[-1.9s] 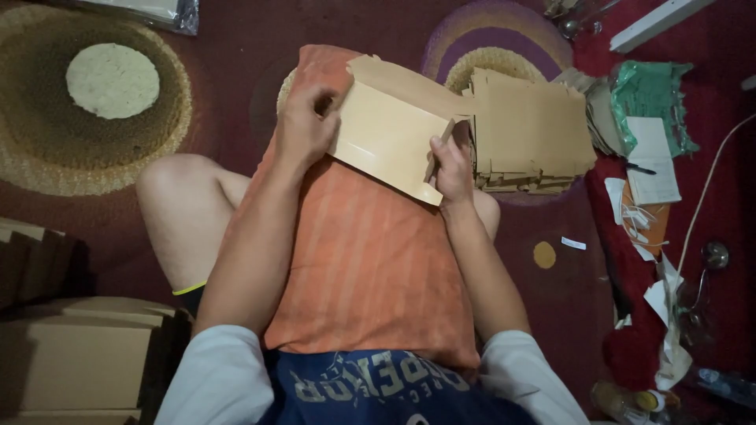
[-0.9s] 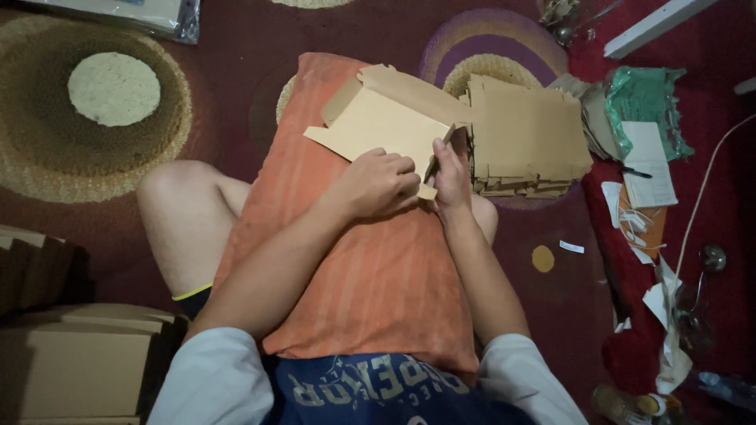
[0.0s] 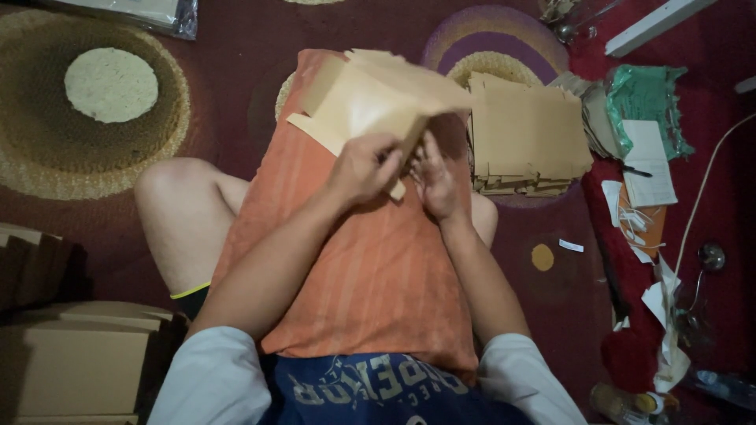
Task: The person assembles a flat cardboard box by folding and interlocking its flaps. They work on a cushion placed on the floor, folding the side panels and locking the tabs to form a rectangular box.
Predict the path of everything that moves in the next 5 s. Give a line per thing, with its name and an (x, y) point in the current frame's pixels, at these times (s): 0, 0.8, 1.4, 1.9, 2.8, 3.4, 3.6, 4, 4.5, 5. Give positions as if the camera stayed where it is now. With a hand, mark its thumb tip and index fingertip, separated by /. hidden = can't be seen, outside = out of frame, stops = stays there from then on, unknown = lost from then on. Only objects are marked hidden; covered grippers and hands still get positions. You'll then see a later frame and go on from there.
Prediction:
tan cardboard box blank: (380, 104) (388, 83) (375, 103) (368, 99) (358, 97) stops
left hand: (401, 155)/(405, 153) (401, 148)/(405, 141) (405, 178)/(405, 170) (387, 149)/(387, 149) (393, 152)/(394, 153) (390, 165)/(395, 160) stops
right hand: (425, 144)/(421, 117) (399, 172)/(406, 160) (416, 143)/(420, 147) (406, 151)/(411, 154) (399, 158)/(411, 157) (398, 160)/(411, 158) (399, 161)/(413, 159) (397, 163)/(409, 161) stops

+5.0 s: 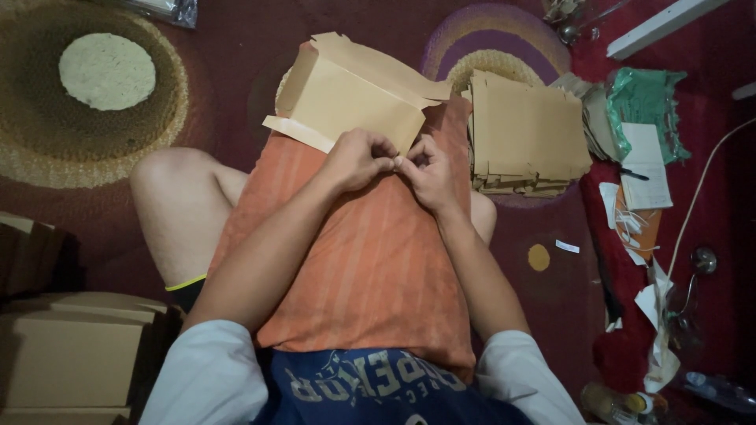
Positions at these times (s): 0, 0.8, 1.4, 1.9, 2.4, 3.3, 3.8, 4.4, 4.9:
tan cardboard box blank: (359, 93) (359, 91) (358, 92) (367, 95) (370, 96) (356, 105) (370, 101) (378, 99) (382, 101)
left hand: (395, 165)/(396, 156) (389, 162)/(395, 156) (386, 159)/(394, 154) (387, 162)/(399, 150) (395, 169)/(396, 160) (399, 171)/(390, 166) (380, 157)/(366, 142) (389, 158)/(390, 149) (354, 152)/(364, 142)
right hand: (399, 159)/(410, 159) (394, 161)/(397, 161) (387, 168)/(393, 168) (398, 153)/(403, 157) (397, 160)/(405, 162) (401, 161)/(412, 162) (419, 148)/(425, 142) (389, 166)/(397, 141) (411, 155)/(415, 157)

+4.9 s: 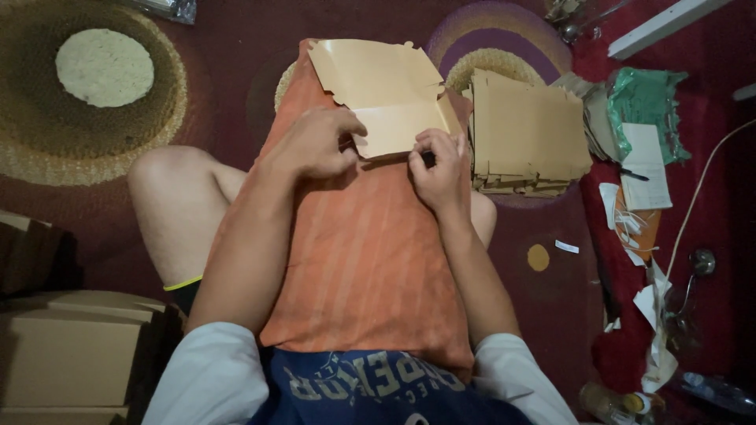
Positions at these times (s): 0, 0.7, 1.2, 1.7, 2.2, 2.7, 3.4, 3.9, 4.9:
tan cardboard box blank: (383, 99) (317, 114) (316, 116) (359, 92) (360, 90) (400, 82) (405, 75) (397, 73) (413, 70)
left hand: (354, 151)/(364, 140) (385, 164)/(380, 163) (392, 162)/(384, 160) (384, 156)/(378, 156) (384, 147)/(350, 164) (387, 147)/(386, 150) (381, 155)/(380, 150) (383, 155)/(375, 153) (385, 158)/(381, 155)
right hand: (411, 154)/(415, 155) (395, 161)/(400, 160) (396, 160)/(403, 155) (400, 156)/(410, 162) (398, 158)/(409, 163) (399, 155)/(407, 157) (392, 160)/(392, 154) (392, 157)/(391, 150) (395, 156)/(395, 145)

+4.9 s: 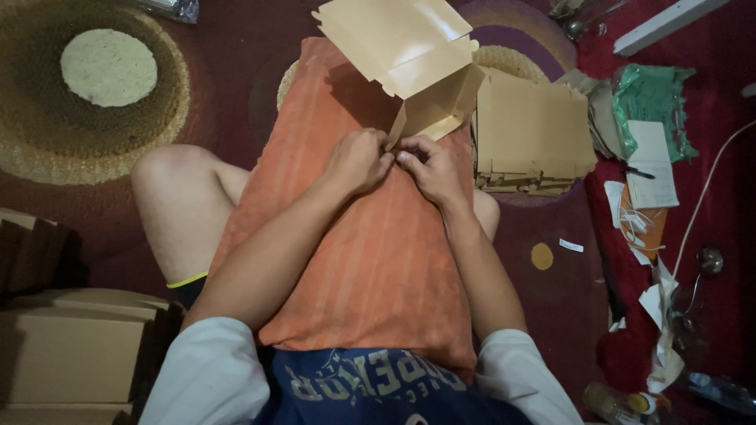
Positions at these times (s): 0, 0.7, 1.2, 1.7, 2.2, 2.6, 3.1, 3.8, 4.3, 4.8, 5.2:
tan cardboard box blank: (416, 66) (432, 70) (415, 66) (413, 68) (390, 66) (371, 74) (373, 71) (363, 79) (353, 89) (352, 95) (362, 96)
left hand: (388, 156)/(384, 152) (393, 157)/(393, 156) (393, 159)/(388, 156) (394, 162)/(390, 162) (401, 162)/(394, 161) (402, 159)/(392, 161) (401, 159)/(392, 161) (403, 160)/(396, 161) (401, 145)/(393, 134) (387, 142)/(378, 129) (364, 157)/(354, 138)
right hand: (398, 154)/(398, 142) (401, 153)/(403, 149) (402, 155)/(403, 144) (403, 156)/(404, 149) (404, 156)/(402, 142) (408, 152)/(403, 142) (407, 153)/(404, 137) (405, 150)/(392, 144) (406, 147)/(405, 149) (400, 154)/(405, 147) (428, 141)/(433, 141)

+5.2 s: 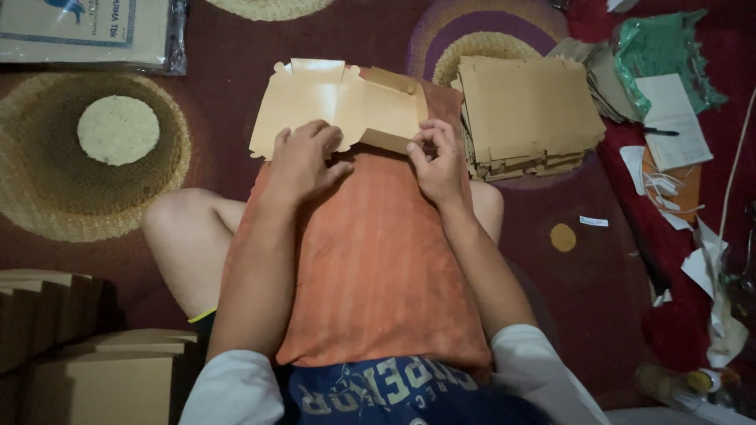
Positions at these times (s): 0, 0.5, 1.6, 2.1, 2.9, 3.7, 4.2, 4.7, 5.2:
tan cardboard box blank: (340, 109) (345, 112) (343, 108) (344, 108) (344, 111) (336, 60) (371, 65) (361, 62) (387, 71)
left hand: (349, 166)/(338, 149) (351, 156)/(349, 158) (349, 141)/(347, 137) (364, 149)/(354, 129) (335, 156)/(335, 155) (328, 124)/(331, 101) (366, 143)/(364, 125) (362, 138)/(356, 119) (379, 145)/(378, 126)
right hand: (412, 143)/(417, 142) (386, 162)/(393, 145) (387, 162)/(391, 159) (389, 159)/(392, 156) (393, 159)/(401, 139) (395, 156)/(399, 139) (378, 173)/(390, 142) (374, 183)/(383, 147) (383, 169)/(390, 161)

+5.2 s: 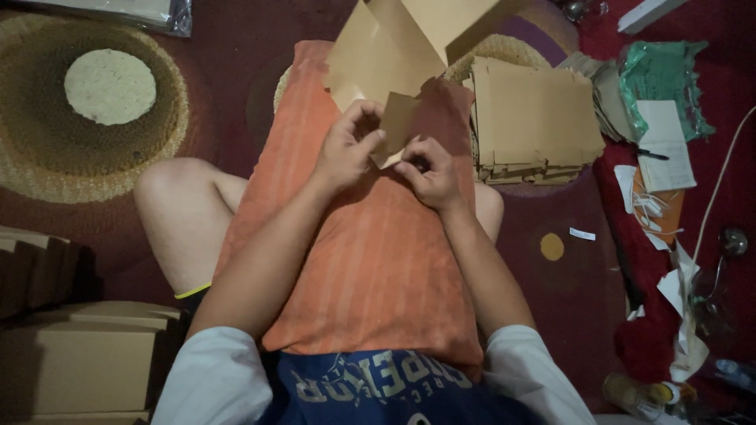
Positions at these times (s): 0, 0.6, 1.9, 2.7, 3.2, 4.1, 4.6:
tan cardboard box blank: (408, 59) (406, 61) (360, 104) (359, 98) (358, 99) (352, 109) (348, 105)
left hand: (393, 135)/(395, 116) (389, 138)/(389, 129) (399, 159)/(401, 155) (384, 160)/(382, 150) (373, 163)/(372, 161) (374, 147)/(374, 148) (379, 146)/(379, 143)
right hand: (394, 160)/(402, 153) (403, 149)/(412, 153) (413, 139)/(432, 131) (405, 146)/(405, 142) (398, 152)/(397, 148) (388, 152)/(405, 132) (395, 149)/(408, 141)

